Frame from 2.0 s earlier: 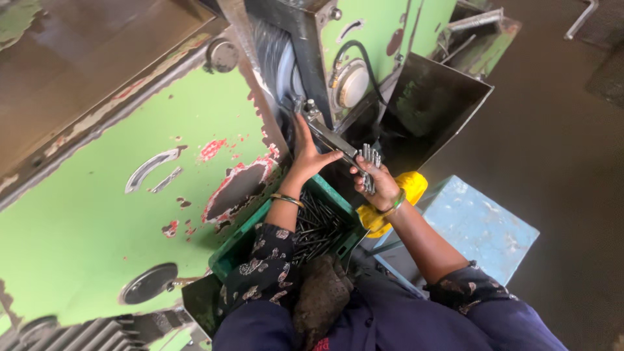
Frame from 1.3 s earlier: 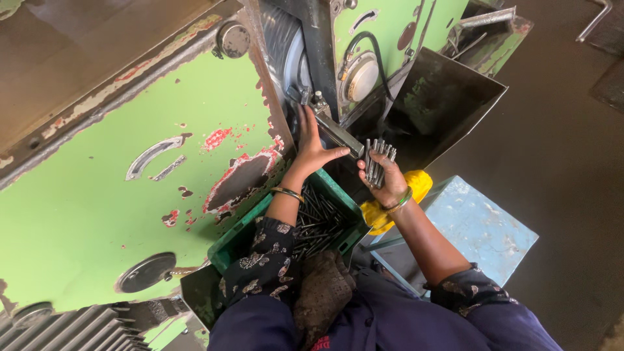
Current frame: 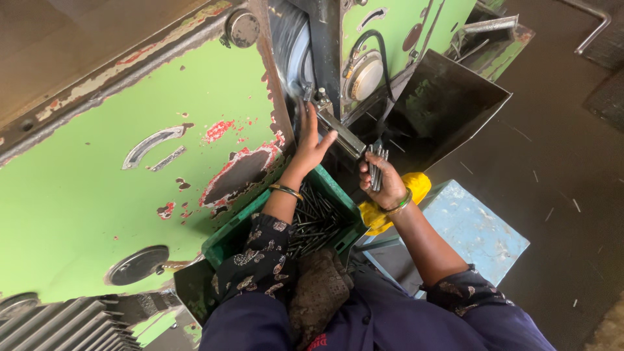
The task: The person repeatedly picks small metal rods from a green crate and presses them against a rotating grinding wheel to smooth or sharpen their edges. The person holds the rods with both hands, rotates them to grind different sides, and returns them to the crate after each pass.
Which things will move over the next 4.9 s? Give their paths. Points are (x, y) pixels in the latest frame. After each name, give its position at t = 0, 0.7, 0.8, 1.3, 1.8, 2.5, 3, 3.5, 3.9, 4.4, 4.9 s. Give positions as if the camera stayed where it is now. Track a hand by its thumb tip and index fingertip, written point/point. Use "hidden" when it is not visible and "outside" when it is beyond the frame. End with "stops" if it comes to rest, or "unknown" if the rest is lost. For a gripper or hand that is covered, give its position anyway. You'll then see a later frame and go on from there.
bunch of small metal rods: (376, 166) (380, 166) (381, 166) (377, 169) (381, 164) (383, 165) (381, 168) (385, 165) (393, 158) (397, 156) (391, 155)
left hand: (337, 132)/(308, 99) (337, 133)/(309, 102) (335, 131)/(309, 102) (343, 140)/(307, 102) (330, 126)/(308, 101) (338, 136)/(308, 102) (333, 128)/(309, 101) (345, 132)/(314, 99) (358, 142)/(316, 98) (351, 131)/(320, 96) (348, 122)/(321, 93)
right hand: (370, 155)/(368, 159) (372, 156)/(370, 151) (372, 156)/(372, 155) (371, 160)/(367, 158) (378, 151)/(375, 151) (376, 154)/(377, 153) (374, 155)/(372, 160) (381, 151)/(378, 154) (390, 144)/(386, 139) (397, 138)/(390, 141) (393, 150)/(380, 135)

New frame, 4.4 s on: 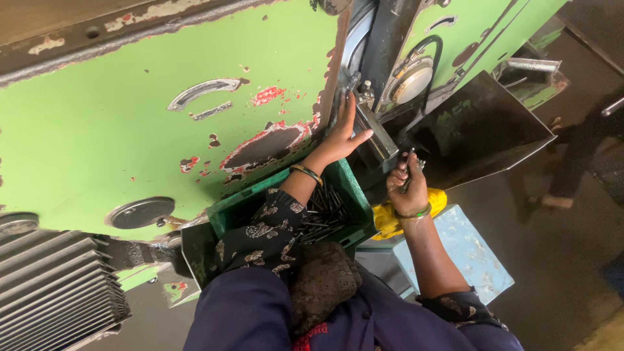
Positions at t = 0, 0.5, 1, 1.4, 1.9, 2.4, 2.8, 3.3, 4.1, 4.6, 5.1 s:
left hand: (372, 134)/(350, 92) (371, 124)/(352, 89) (377, 134)/(352, 90) (380, 143)/(349, 91) (374, 131)/(352, 90) (377, 137)/(349, 90) (377, 141)/(349, 91) (382, 152)/(348, 92) (369, 127)/(351, 92) (378, 145)/(349, 92) (376, 137)/(349, 91)
right hand: (414, 152)/(407, 153) (409, 163)/(400, 145) (405, 156)/(399, 160) (407, 157)/(403, 153) (415, 155)/(405, 152) (403, 162)/(393, 151) (405, 158)/(397, 159) (408, 159)/(409, 146) (406, 157)/(402, 164) (403, 160)/(395, 162) (404, 158)/(400, 151)

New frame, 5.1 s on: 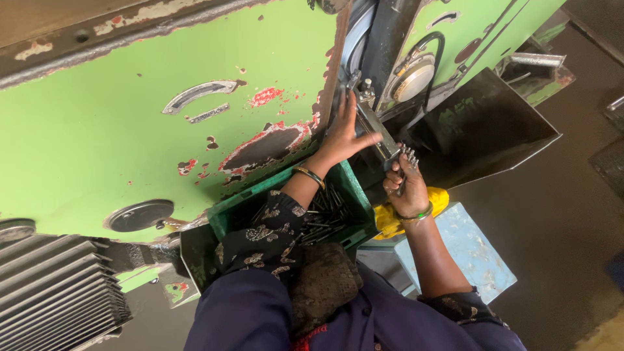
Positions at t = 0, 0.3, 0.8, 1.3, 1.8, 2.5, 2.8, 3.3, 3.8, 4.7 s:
left hand: (377, 136)/(349, 89) (379, 149)/(349, 92) (370, 127)/(351, 91) (381, 154)/(349, 92) (372, 128)/(351, 90) (373, 134)/(350, 90) (368, 126)/(351, 90) (380, 145)/(350, 90) (378, 143)/(347, 91) (368, 126)/(350, 91)
right hand: (406, 156)/(402, 149) (406, 156)/(401, 152) (415, 153)/(406, 153) (402, 160)/(394, 140) (407, 156)/(403, 153) (420, 155)/(407, 146) (407, 162)/(399, 140) (408, 155)/(397, 153) (413, 156)/(412, 151) (408, 160)/(397, 141)

